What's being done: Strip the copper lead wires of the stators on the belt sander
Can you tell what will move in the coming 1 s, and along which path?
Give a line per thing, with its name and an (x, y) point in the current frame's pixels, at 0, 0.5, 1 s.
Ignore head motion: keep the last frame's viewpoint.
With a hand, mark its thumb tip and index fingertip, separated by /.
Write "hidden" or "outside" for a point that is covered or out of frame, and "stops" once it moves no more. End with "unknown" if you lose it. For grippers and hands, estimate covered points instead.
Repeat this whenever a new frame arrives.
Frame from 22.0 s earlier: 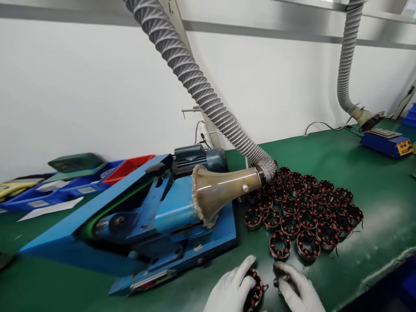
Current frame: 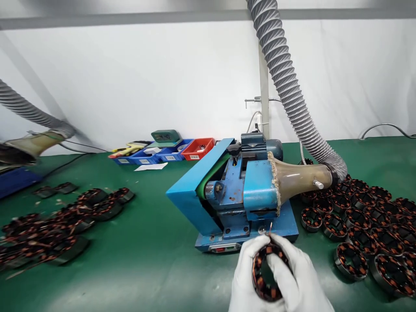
ring-shaped stator with copper windings: (271, 272) (261, 237) (267, 258)
right hand: (274, 258)/(269, 237) (260, 223)/(252, 222) (265, 242)/(260, 232)

